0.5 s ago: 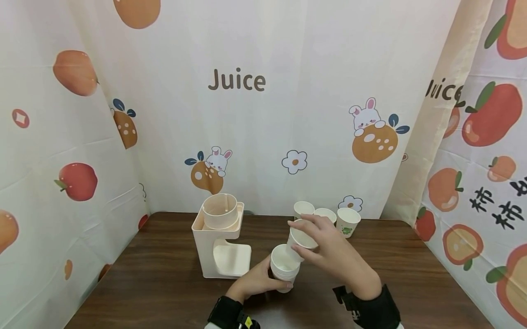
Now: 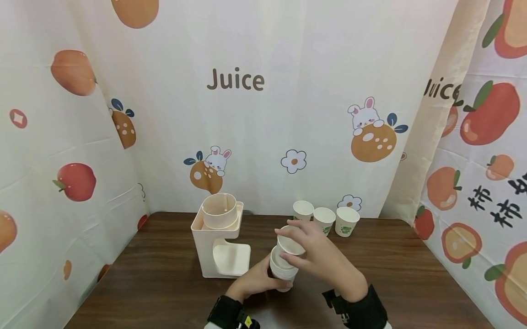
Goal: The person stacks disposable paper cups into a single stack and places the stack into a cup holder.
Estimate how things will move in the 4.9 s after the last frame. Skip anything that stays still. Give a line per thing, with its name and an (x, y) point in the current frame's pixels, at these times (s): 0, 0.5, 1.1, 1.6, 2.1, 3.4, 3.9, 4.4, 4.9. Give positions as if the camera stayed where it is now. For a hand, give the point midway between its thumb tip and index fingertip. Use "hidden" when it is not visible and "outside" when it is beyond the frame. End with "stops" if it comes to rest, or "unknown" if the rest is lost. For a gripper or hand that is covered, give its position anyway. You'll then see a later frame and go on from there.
white paper cup with green logo: (290, 248) (286, 256) stops
right hand: (279, 247) (276, 254) (274, 258) (275, 260) (274, 260) (292, 258) (303, 250) (308, 246) (312, 234)

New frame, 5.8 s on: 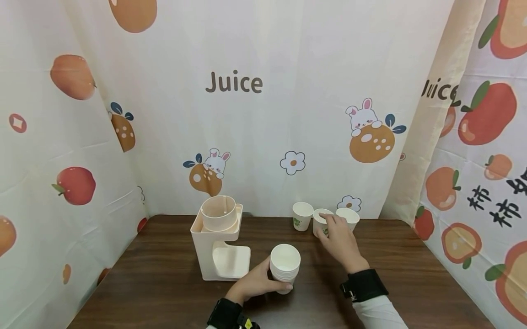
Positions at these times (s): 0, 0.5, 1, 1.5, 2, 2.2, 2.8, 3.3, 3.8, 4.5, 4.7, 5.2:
white paper cup with green logo: (322, 223) (320, 223) (321, 224) (320, 224) (320, 225) (320, 225) (320, 227) (319, 229) (319, 233) (315, 236) stops
right hand: (320, 223) (320, 218) (318, 215) (316, 215) (316, 216) (316, 216) (316, 219) (314, 221) (314, 225) (310, 229) (308, 229) (305, 228)

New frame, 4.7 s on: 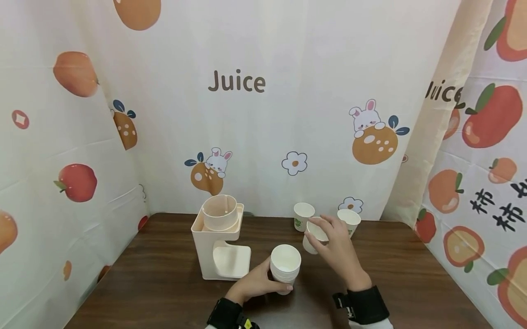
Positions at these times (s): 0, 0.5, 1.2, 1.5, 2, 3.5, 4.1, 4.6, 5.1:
white paper cup with green logo: (315, 236) (313, 235) (298, 241) (291, 248) (286, 255) stops
right hand: (309, 229) (307, 229) (287, 242) (279, 248) (275, 256) (279, 261) (295, 256) (311, 246) (321, 241)

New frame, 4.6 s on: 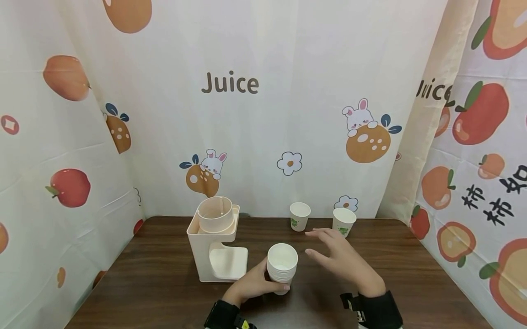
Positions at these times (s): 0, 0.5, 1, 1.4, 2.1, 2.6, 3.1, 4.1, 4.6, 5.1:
white paper cup with green logo: (343, 222) (343, 222) (343, 222) (343, 222) (343, 222) (340, 223) (340, 224) (339, 227) (338, 230) (334, 233)
right hand: (307, 245) (316, 240) (325, 234) (329, 231) (339, 218) (339, 214) (335, 212) (334, 217) (332, 220) (329, 224)

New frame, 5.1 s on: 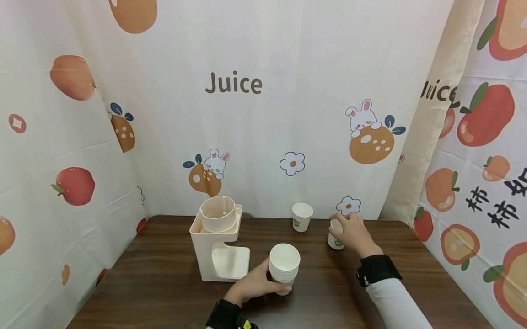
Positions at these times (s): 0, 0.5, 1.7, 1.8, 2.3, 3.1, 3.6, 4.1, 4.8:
white paper cup with green logo: (337, 234) (332, 239) (316, 245) (315, 246) (312, 242) (305, 240) (291, 243) (284, 251) (282, 258)
right hand: (331, 225) (326, 231) (309, 236) (308, 237) (307, 232) (298, 235) (278, 244) (271, 251) (269, 261)

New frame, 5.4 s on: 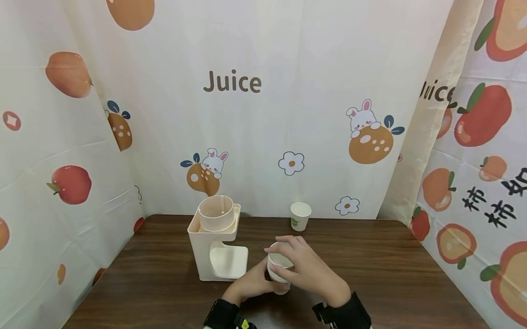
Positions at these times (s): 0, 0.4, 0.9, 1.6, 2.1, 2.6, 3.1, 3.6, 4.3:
right hand: (269, 263) (274, 257) (289, 248) (300, 237) (302, 232) (304, 224) (300, 218) (296, 215) (291, 213)

